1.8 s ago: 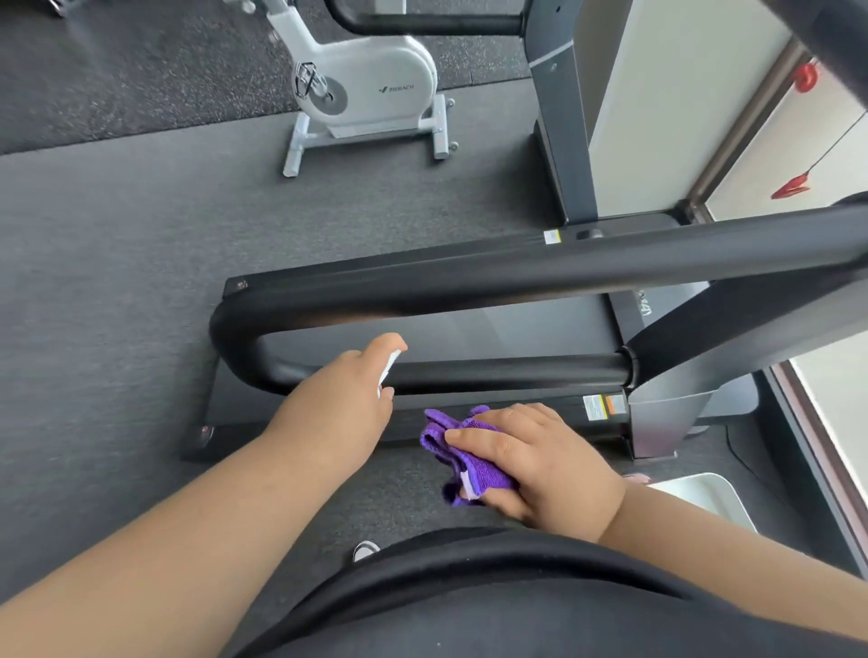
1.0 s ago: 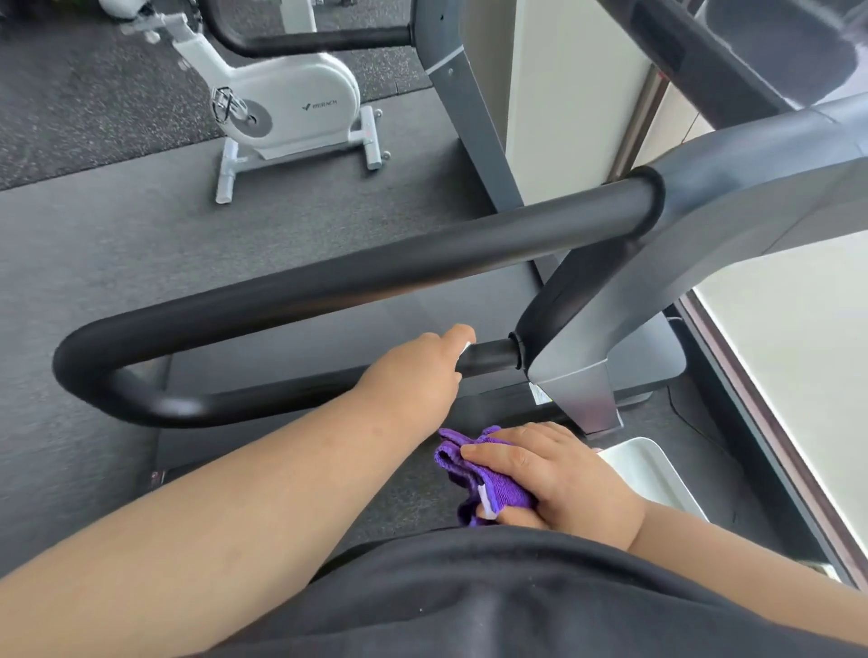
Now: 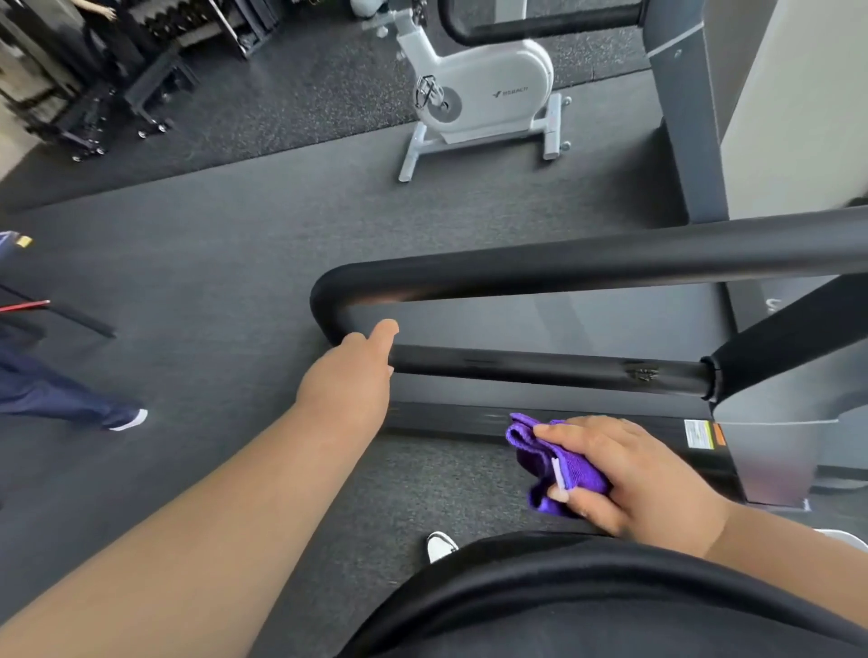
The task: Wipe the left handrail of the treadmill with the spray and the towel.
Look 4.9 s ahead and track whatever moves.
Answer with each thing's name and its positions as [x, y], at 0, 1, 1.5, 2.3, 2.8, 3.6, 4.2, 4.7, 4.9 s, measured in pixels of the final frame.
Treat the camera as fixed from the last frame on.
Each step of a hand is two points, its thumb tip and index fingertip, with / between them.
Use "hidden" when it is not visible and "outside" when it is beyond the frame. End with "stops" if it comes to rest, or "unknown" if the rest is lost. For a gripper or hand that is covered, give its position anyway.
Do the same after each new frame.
small white spray bottle: [436, 364] [403, 405] [360, 419] [327, 401] [317, 411] [411, 423] [354, 435] [386, 426] [422, 428]
purple towel: [555, 465] [562, 352] [379, 337] [449, 351] [389, 348] [610, 372] [396, 353] [423, 355] [499, 361]
left hand: [382, 357]/[383, 322] [425, 411]/[419, 357] [386, 425]/[377, 370] [358, 408]/[342, 357] [345, 417]/[342, 364] [439, 430]/[444, 373] [382, 441]/[381, 385] [414, 439]/[414, 386] [451, 439]/[454, 388]
right hand: [551, 488]/[533, 423] [506, 373]/[510, 344] [398, 308]/[392, 330] [449, 377]/[445, 332] [360, 374]/[380, 331] [621, 403]/[618, 342] [385, 379]/[389, 320] [418, 379]/[426, 333] [489, 386]/[499, 331]

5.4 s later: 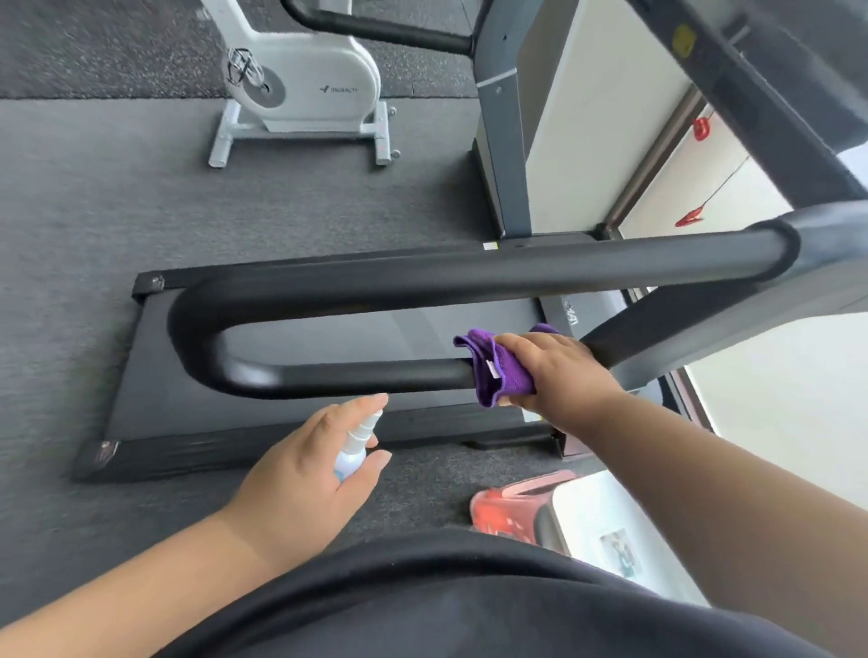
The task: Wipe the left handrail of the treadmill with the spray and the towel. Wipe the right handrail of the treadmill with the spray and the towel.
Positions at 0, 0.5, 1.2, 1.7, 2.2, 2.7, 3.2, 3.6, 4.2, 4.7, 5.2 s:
small white spray bottle: [350, 457] [259, 481] [276, 466] [347, 445] [65, 571] outside outside outside outside outside outside
purple towel: [503, 364] [362, 371] [449, 374] [419, 422] [156, 537] outside outside outside outside outside outside
left hand: [382, 462]/[379, 394] [296, 482]/[292, 415] [306, 476]/[319, 408] [385, 457]/[376, 374] [160, 520]/[36, 471] outside outside outside outside outside outside
right hand: [498, 404]/[496, 336] [365, 420]/[346, 355] [464, 421]/[417, 362] [416, 433]/[411, 375] [144, 582]/[98, 522] outside outside outside outside outside outside

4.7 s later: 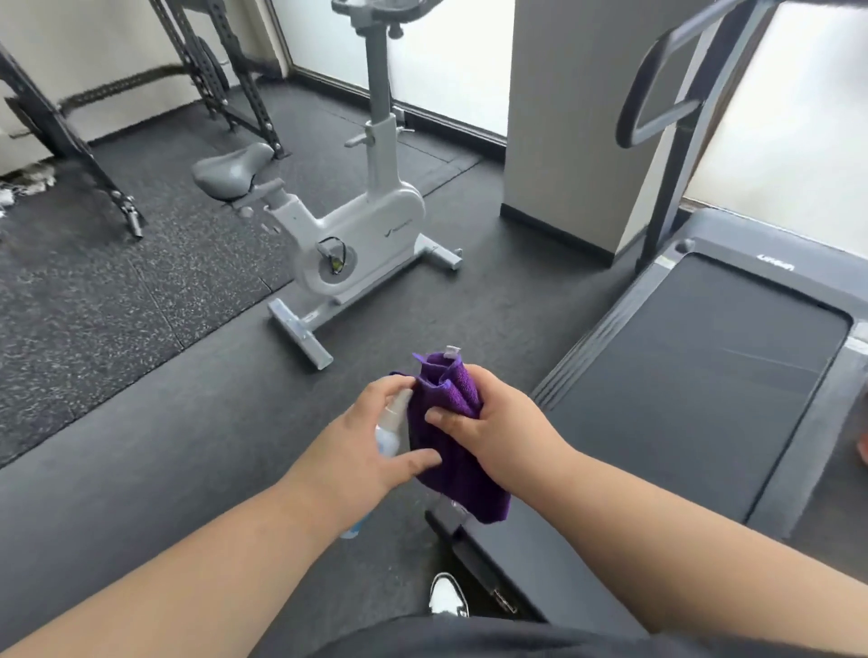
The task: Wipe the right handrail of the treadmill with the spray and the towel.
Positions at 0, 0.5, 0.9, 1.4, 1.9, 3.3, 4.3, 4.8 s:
small white spray bottle: [388, 438] [378, 249] [394, 166] [446, 107] [547, 58] outside outside outside
purple towel: [452, 431] [473, 279] [470, 199] [498, 117] [592, 63] outside [671, 31] [693, 5]
left hand: [439, 455]/[419, 381] [409, 261]/[405, 221] [409, 179]/[420, 149] [456, 124]/[469, 89] [551, 74]/[570, 42] outside outside outside
right hand: [427, 413]/[430, 380] [461, 256]/[471, 247] [468, 182]/[480, 177] [505, 105]/[516, 97] [594, 52]/[606, 44] outside [645, 45]/[682, 27] [681, 13]/outside

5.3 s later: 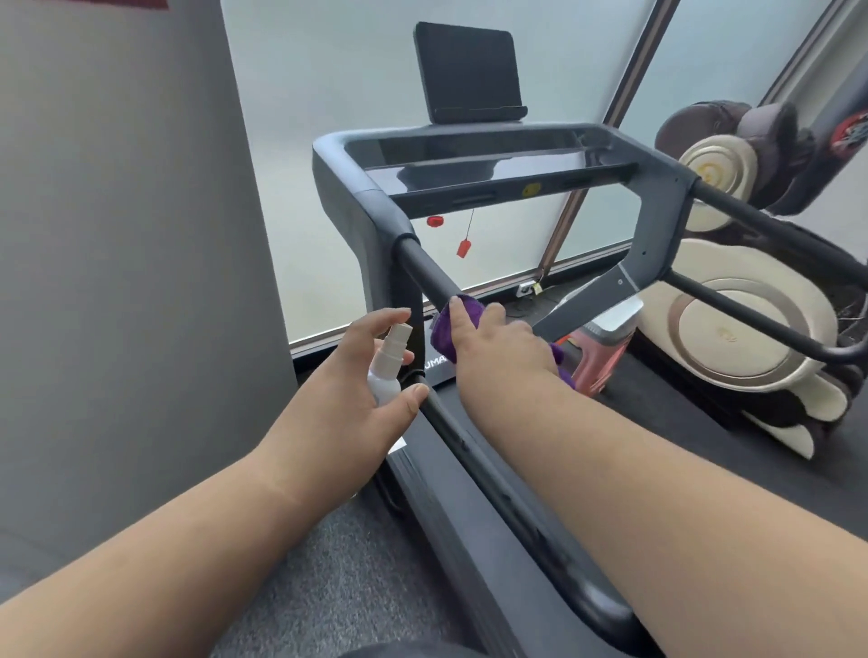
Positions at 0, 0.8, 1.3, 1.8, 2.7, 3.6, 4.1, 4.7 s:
small white spray bottle: [384, 385] [277, 315] [276, 318] [282, 302] [269, 299] [418, 410] [556, 568] outside
purple towel: [464, 331] [417, 274] [428, 289] [411, 266] [420, 270] [460, 319] [561, 440] [661, 595]
left hand: [421, 394]/[409, 317] [313, 330]/[305, 260] [308, 332]/[307, 266] [308, 316]/[318, 254] [299, 313]/[304, 251] [456, 421]/[457, 349] [589, 565]/[608, 495] outside/[651, 586]
right hand: [471, 360]/[460, 289] [423, 296]/[412, 236] [427, 312]/[431, 256] [402, 278]/[435, 237] [407, 277]/[444, 277] [451, 336]/[482, 311] [559, 463]/[586, 425] [639, 602]/[687, 534]

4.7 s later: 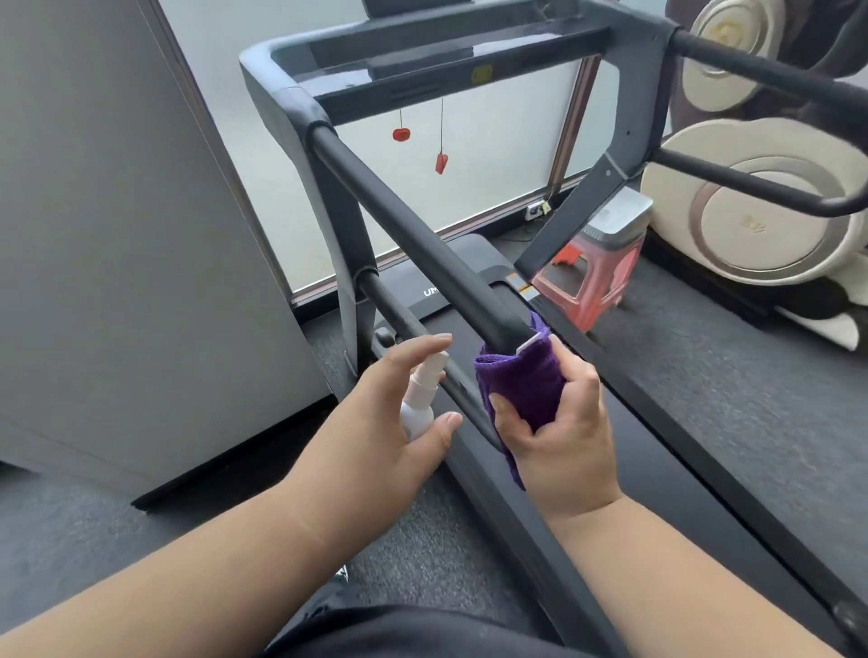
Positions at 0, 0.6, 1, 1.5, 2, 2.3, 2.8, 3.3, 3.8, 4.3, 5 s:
small white spray bottle: [416, 414] [407, 459] [409, 472] [415, 457] [372, 435] [361, 406] [303, 263] [233, 191] [211, 185] [221, 188] [268, 203]
purple towel: [519, 389] [524, 333] [527, 407] [513, 321] [456, 300] [451, 300] [385, 213] [327, 150] [321, 146] [334, 160] [341, 164]
left hand: [459, 424]/[452, 347] [456, 464]/[441, 382] [457, 476]/[445, 394] [462, 463]/[449, 377] [423, 439]/[401, 354] [408, 418]/[389, 330] [340, 272]/[323, 198] [264, 199]/[252, 141] [238, 193]/[235, 138] [244, 194]/[245, 141] [302, 214]/[287, 146]
right hand: [496, 395]/[549, 339] [512, 337]/[557, 276] [491, 423]/[559, 363] [520, 312]/[546, 259] [446, 331]/[461, 253] [441, 294]/[450, 239] [358, 243]/[390, 177] [313, 167]/[334, 128] [315, 145]/[343, 118] [329, 160]/[366, 151] [341, 175]/[359, 139]

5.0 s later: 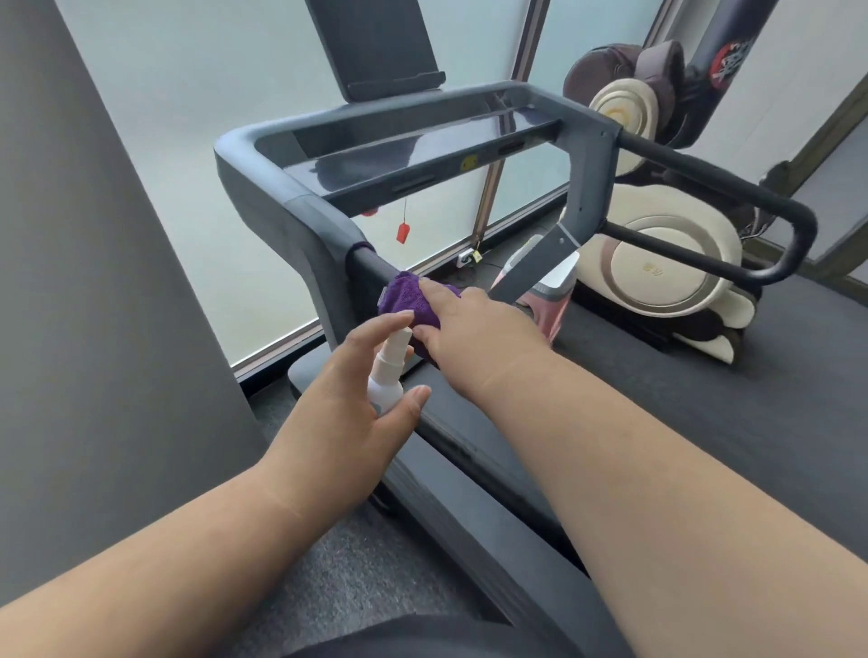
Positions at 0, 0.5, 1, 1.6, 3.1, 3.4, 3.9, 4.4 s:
small white spray bottle: [384, 392] [598, 541] [661, 648] [627, 591] [477, 367] [533, 400] [642, 478] [625, 530]
purple towel: [411, 301] [673, 508] [706, 602] outside [436, 511] [500, 567] outside outside
left hand: [424, 398]/[411, 322] [632, 536]/[632, 458] [695, 644]/[686, 561] [671, 594]/[651, 496] [489, 377]/[513, 336] [550, 419]/[577, 367] [660, 498]/[686, 449] [650, 543]/[664, 472]
right hand: [418, 317]/[426, 270] [689, 530]/[679, 449] [690, 628]/[731, 561] outside/[858, 629] [415, 543]/[445, 482] [478, 612]/[503, 525] outside/[728, 652] outside

